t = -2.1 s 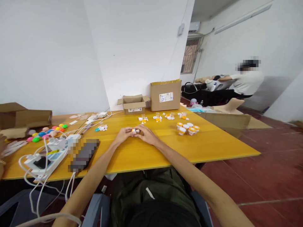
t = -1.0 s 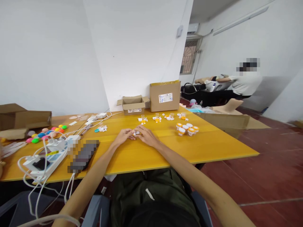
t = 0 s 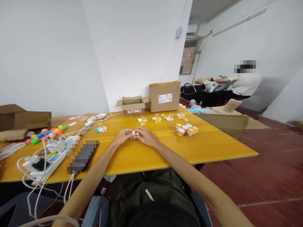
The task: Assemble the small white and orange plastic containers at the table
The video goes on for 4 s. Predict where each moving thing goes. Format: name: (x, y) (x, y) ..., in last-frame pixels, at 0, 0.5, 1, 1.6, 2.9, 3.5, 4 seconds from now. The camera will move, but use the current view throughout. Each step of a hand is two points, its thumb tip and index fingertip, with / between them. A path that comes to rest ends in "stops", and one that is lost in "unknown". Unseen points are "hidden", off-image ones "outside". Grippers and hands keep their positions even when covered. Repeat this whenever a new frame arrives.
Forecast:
left hand: (137, 135)/(135, 134) (136, 134)/(135, 133) (136, 134)/(136, 133) (133, 130)/(135, 131) (135, 136)/(133, 131) (135, 137)/(132, 132) (135, 134)/(133, 130)
right hand: (134, 137)/(131, 134) (133, 137)/(131, 133) (134, 137)/(132, 133) (135, 135)/(132, 131) (137, 129)/(136, 131) (138, 132)/(137, 129) (136, 130)/(136, 127)

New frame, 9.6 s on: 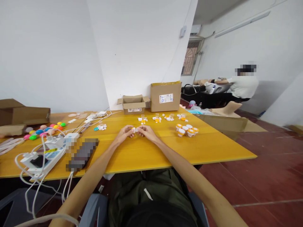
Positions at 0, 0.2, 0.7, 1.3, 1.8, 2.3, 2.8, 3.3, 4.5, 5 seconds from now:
left hand: (135, 130)/(134, 128) (134, 127)/(134, 131) (135, 131)/(134, 129) (135, 132)/(134, 128) (136, 134)/(134, 129) (136, 134)/(134, 130) (138, 135)/(133, 131) (138, 137)/(137, 134) (137, 133)/(136, 127) (136, 131)/(135, 129)
right hand: (135, 128)/(136, 131) (135, 129)/(136, 131) (135, 129)/(136, 131) (135, 128)/(137, 132) (136, 125)/(139, 135) (137, 124)/(140, 136) (135, 129)/(137, 133) (133, 133)/(137, 134) (135, 131)/(135, 129) (135, 131)/(137, 128)

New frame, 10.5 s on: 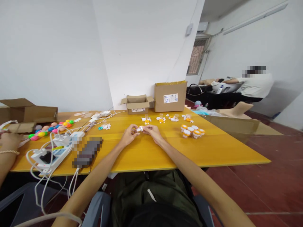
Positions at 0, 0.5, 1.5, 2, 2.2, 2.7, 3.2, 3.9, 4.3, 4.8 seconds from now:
small white and orange plastic container: (140, 129) (139, 130) (146, 129) (163, 128) (174, 128) (179, 128) (182, 128) (187, 126) stops
right hand: (141, 128)/(142, 129) (138, 131)/(138, 128) (143, 131)/(143, 129) (160, 128)/(162, 128) (172, 127)/(173, 129) (177, 128)/(176, 128) (180, 129)/(179, 123) (140, 131)/(147, 121) (139, 122)/(147, 114) (140, 116)/(142, 116)

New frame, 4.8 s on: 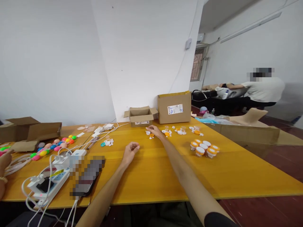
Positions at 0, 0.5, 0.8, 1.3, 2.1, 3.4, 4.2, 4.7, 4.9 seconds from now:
bunch of white, orange and clear plastic parts: (150, 134) (148, 135) (146, 136) (138, 144) (145, 149) (148, 146) (147, 145) stops
left hand: (140, 147)/(139, 146) (139, 146)/(138, 146) (140, 147)/(138, 146) (138, 145)/(138, 141) (143, 149)/(140, 140) (141, 153)/(146, 145) (141, 151)/(146, 146) (142, 147)/(143, 142) (143, 149)/(144, 143)
right hand: (144, 129)/(146, 128) (141, 134)/(144, 133) (140, 137)/(142, 135) (137, 144)/(135, 142) (141, 140)/(141, 138) (149, 146)/(147, 146) (148, 147)/(143, 146) stops

